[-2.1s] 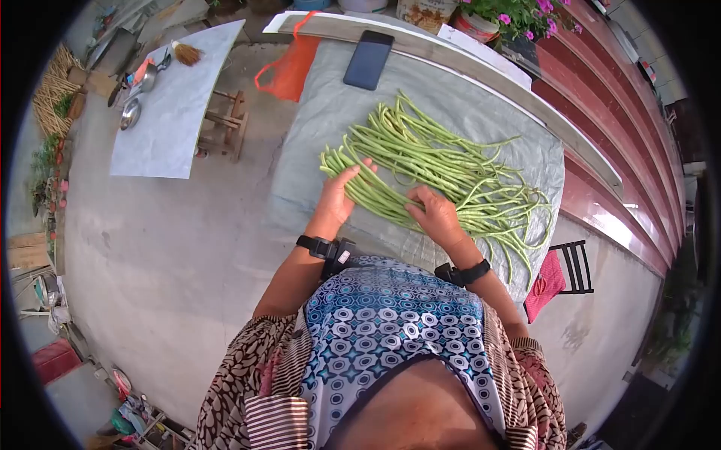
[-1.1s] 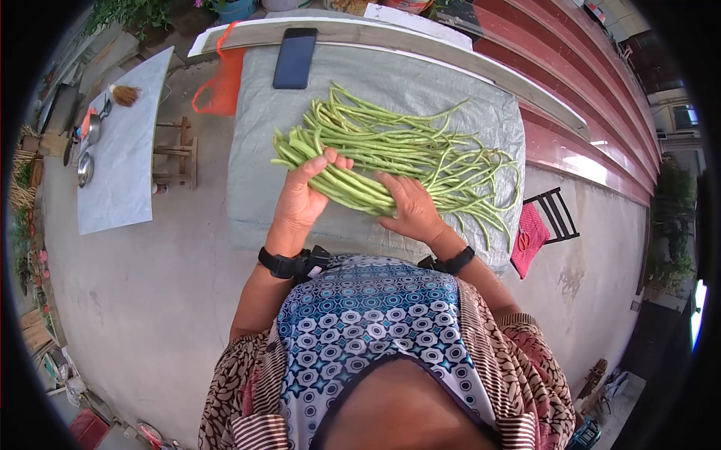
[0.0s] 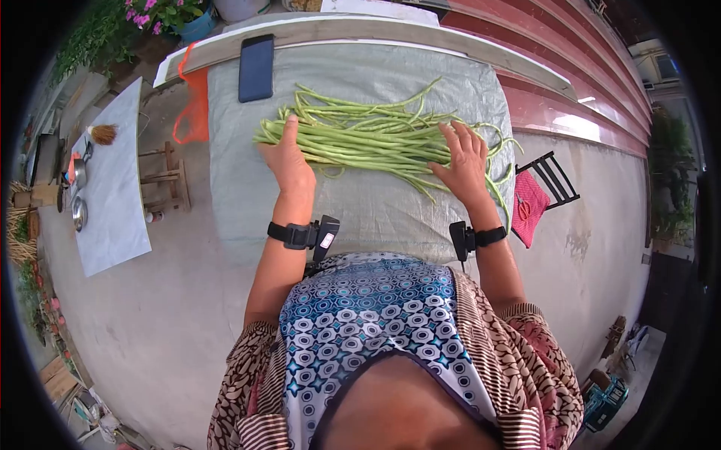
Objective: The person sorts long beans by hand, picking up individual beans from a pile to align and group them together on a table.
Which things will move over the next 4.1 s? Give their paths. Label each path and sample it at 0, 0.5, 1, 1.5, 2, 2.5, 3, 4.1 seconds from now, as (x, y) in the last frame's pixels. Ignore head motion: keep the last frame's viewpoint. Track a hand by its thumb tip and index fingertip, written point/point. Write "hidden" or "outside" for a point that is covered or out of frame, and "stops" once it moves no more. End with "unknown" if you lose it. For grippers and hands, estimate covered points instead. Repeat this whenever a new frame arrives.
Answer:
bunch of green long beans: (366, 146) (387, 150) (394, 153) (406, 152) (398, 154) (344, 153) (333, 158) (335, 158)
left hand: (292, 117)/(272, 122) (352, 149)/(335, 126) (348, 155)/(334, 132) (346, 154)/(333, 131) (348, 154)/(333, 129) (257, 160)/(264, 154) (275, 161)/(294, 165) (278, 171)/(293, 169)
right hand: (438, 162)/(443, 125) (458, 142)/(468, 130) (508, 133)/(504, 122) (443, 188)/(444, 185) (460, 181)/(461, 175) (359, 158)/(358, 146) (339, 204)/(336, 194) (357, 162)/(355, 144)

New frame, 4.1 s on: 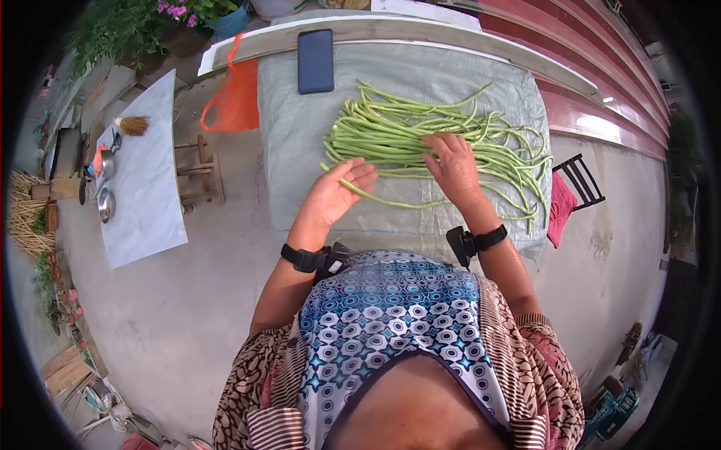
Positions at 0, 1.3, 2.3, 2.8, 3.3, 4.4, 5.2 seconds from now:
bunch of green long beans: (406, 152) (410, 210) (388, 206) (392, 208) (389, 204) stops
right hand: (427, 157)/(426, 140) (515, 199)/(515, 179) (400, 203)/(397, 194) (421, 155)/(422, 143) (418, 203)/(419, 193) (409, 186)/(407, 178) (406, 172)/(406, 162)

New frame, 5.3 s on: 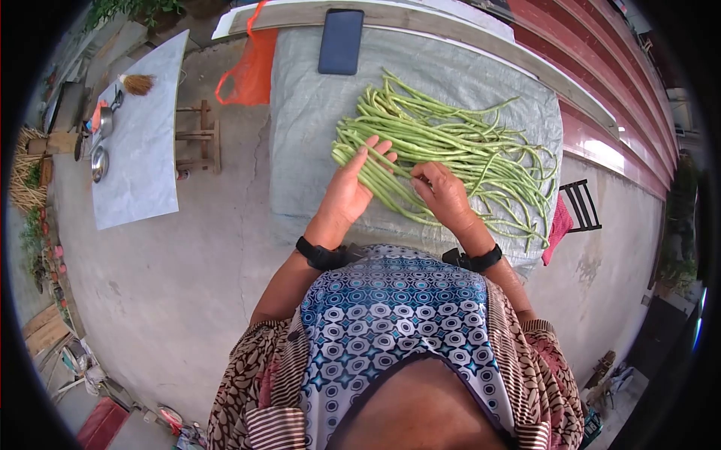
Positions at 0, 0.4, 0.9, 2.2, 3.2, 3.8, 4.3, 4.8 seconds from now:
bunch of green long beans: (400, 200) (400, 202) (400, 200) (401, 200) (401, 195) (447, 160) (450, 140) (454, 151)
left hand: (361, 147)/(376, 140) (359, 149)/(369, 153) (359, 143)/(375, 137) (371, 152)/(377, 148) (378, 153)/(382, 140) (432, 106)/(434, 119) (380, 88)/(386, 99) (372, 105)/(379, 114)
right hand: (416, 182)/(418, 174) (431, 149)/(435, 136) (425, 169)/(430, 159) (429, 145)/(431, 134) (430, 183)/(429, 172) (451, 175)/(486, 146) (499, 159)/(503, 148) (543, 172)/(549, 155)

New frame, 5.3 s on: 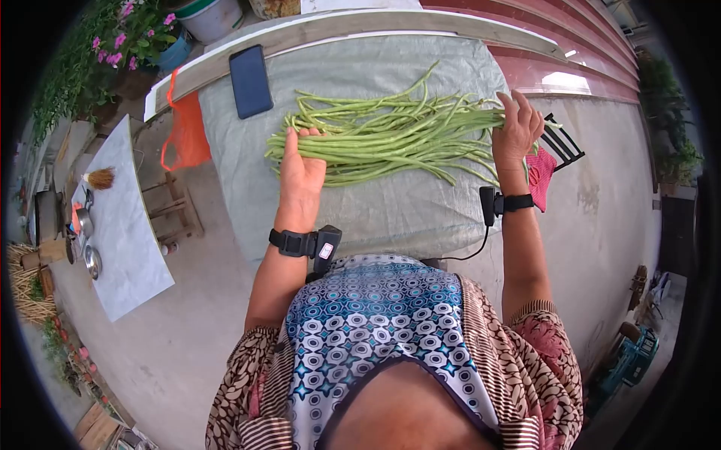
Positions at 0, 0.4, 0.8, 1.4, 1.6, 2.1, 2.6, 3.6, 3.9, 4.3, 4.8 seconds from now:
bunch of green long beans: (383, 144) (368, 147) (360, 147) (360, 161) (356, 172) (372, 214) (348, 216) (333, 224) (327, 214) (357, 196) (357, 204)
left hand: (287, 129)/(298, 130) (308, 125)/(309, 126) (259, 151)/(240, 148) (300, 181)/(321, 188) (230, 185)/(250, 191) (251, 201)/(259, 205) (284, 193)/(296, 188) (288, 189)/(301, 174) (289, 191)/(300, 183) (270, 191)/(276, 190) (264, 193)/(272, 188)
right hand: (500, 120)/(496, 93) (462, 136)/(461, 113) (371, 183)/(368, 175) (397, 171)/(393, 164) (434, 156)/(432, 148) (524, 146)/(526, 138) (354, 197)/(346, 179) (320, 199)/(324, 191) (322, 213)/(326, 201) (431, 175)/(434, 168) (472, 165)/(470, 154)

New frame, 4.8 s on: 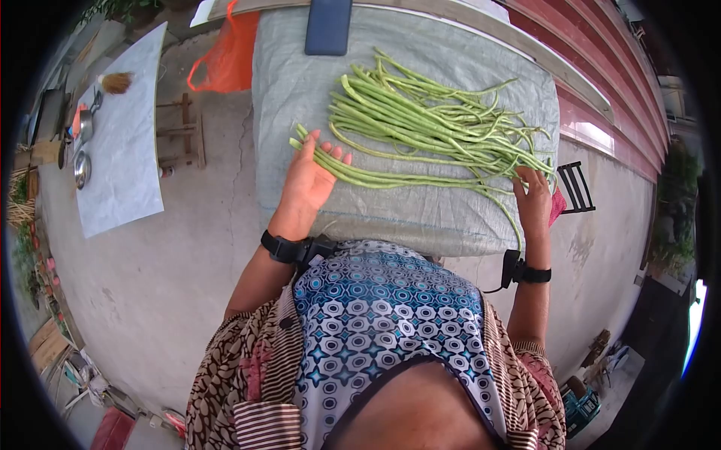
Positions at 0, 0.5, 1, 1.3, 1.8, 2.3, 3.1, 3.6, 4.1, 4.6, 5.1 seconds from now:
bunch of green long beans: (400, 180) (384, 189) (372, 179) (394, 185) (396, 190) (386, 191) (388, 191) (390, 176) (399, 192) (385, 199) (383, 196)
left hand: (311, 136)/(322, 135) (331, 133)/(345, 125) (325, 132)/(342, 121) (322, 135)/(333, 140) (319, 139)/(329, 141) (323, 143)/(335, 143) (346, 133)/(359, 121) (309, 127)/(320, 131) (313, 138)/(321, 141) (319, 138)/(326, 140) (325, 136)/(333, 139)
right hand: (517, 181)/(519, 171) (401, 147)/(402, 138) (377, 173)/(379, 165) (453, 181)/(460, 182) (459, 165)/(462, 155) (406, 140)/(408, 130) (393, 162)/(393, 146) (446, 165)/(444, 158) (534, 200)/(535, 189) (403, 157)/(395, 138) (398, 144)/(399, 132)

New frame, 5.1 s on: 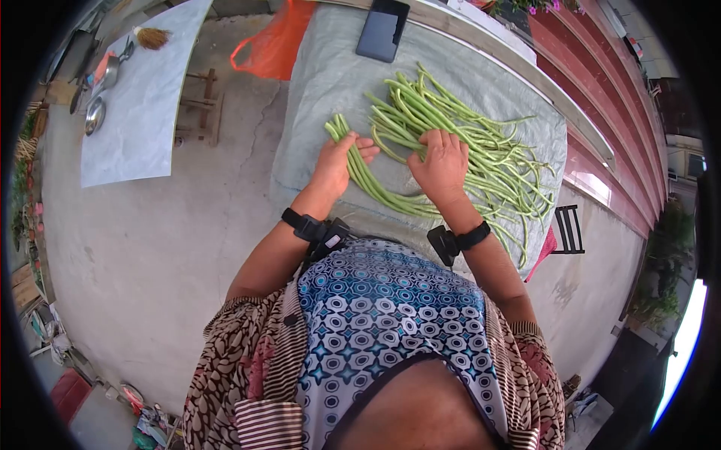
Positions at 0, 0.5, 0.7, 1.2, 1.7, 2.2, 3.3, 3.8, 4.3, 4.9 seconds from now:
bunch of green long beans: (394, 200) (398, 195) (396, 192) (399, 198) (398, 197) (405, 201) (398, 211) (390, 214) stops
left hand: (353, 131)/(359, 136) (352, 123)/(365, 123) (355, 124)/(364, 121) (381, 127)/(392, 123) (389, 128)/(400, 127) (401, 134)/(406, 127) (355, 148)/(353, 150) (344, 151)/(349, 148) (345, 152)/(346, 156) (345, 151)/(345, 153)
right hand: (421, 153)/(425, 142) (406, 162)/(414, 148) (405, 161)/(412, 148) (404, 155)/(408, 146) (402, 155)/(401, 151) (421, 140)/(424, 117) (438, 171)/(439, 161) (415, 185)/(419, 178) (423, 169)/(424, 161) (419, 174)/(420, 164)

